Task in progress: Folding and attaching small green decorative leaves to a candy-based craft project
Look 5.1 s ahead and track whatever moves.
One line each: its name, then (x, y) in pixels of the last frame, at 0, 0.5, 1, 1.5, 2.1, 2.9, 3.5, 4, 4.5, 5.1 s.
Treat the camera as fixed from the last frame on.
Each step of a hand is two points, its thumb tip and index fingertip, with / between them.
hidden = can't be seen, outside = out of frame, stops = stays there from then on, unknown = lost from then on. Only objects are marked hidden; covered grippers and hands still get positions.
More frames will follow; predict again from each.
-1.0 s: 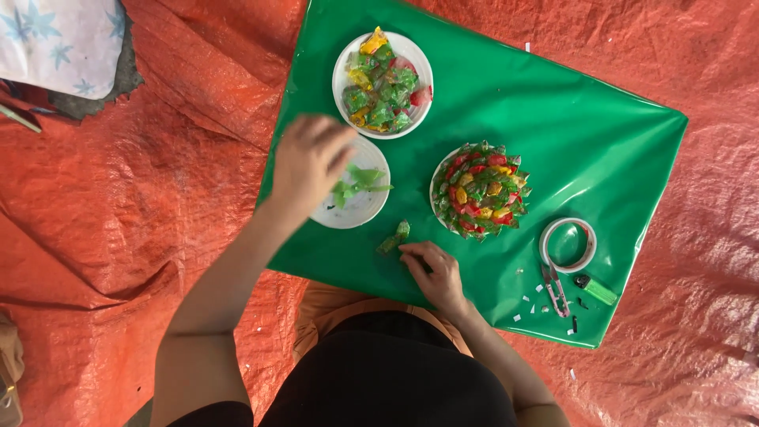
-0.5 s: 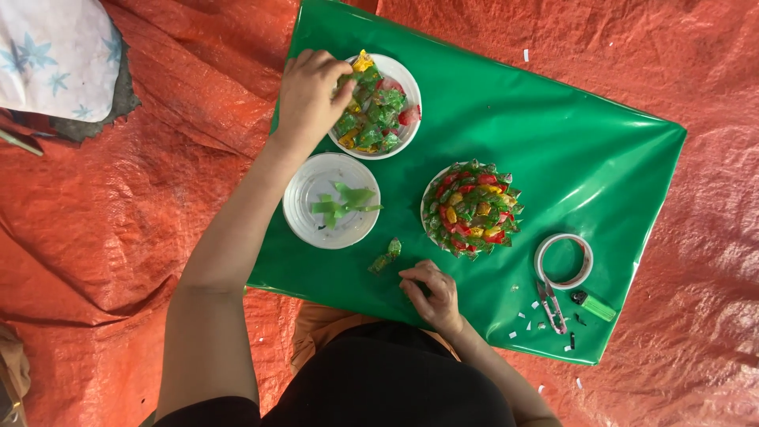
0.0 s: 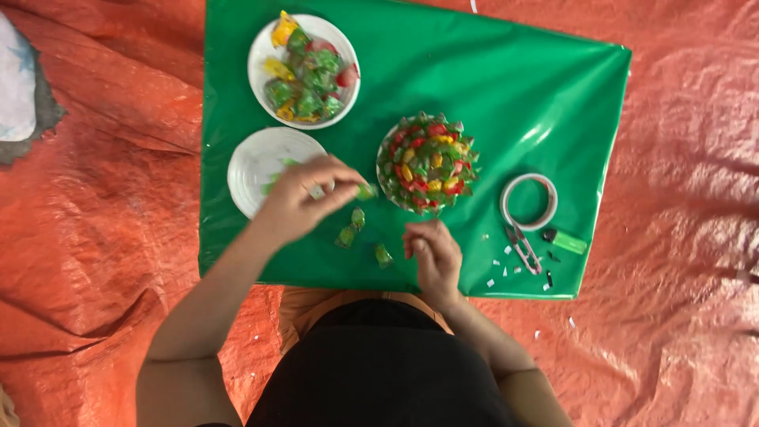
green wrapped candy: (366, 191) (414, 244) (419, 252) (421, 251) (451, 179) (437, 177) (444, 178) (438, 180) stops
left hand: (357, 191)/(364, 181) (407, 241)/(416, 235) (413, 249)/(420, 244) (415, 252)/(416, 242) (400, 221)/(403, 213) (393, 218)/(399, 210) (439, 196)/(437, 186) (434, 202)/(436, 189) stops
right hand: (421, 239)/(408, 227) (425, 235)/(422, 231) (431, 245)/(425, 245) (420, 253)/(425, 247) (459, 175)/(461, 176) (444, 171)/(447, 175) (451, 168)/(453, 170) (447, 169)/(447, 169) (447, 169)/(444, 166) (451, 166)/(437, 173)

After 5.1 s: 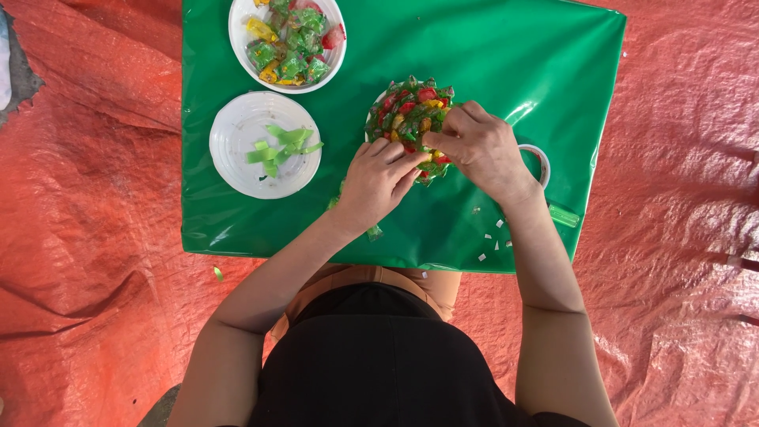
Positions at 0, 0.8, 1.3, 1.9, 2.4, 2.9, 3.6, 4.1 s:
left hand: (419, 166)/(422, 157) (428, 144)/(420, 143) (418, 143)/(413, 149) (425, 141)/(418, 149) (421, 137)/(418, 142) (431, 131)/(424, 136) (429, 139)/(419, 135) (437, 137)/(415, 138)
right hand: (438, 130)/(424, 138) (433, 154)/(434, 148) (438, 147)/(438, 143) (436, 149)/(436, 147) (433, 160)/(435, 158) stops

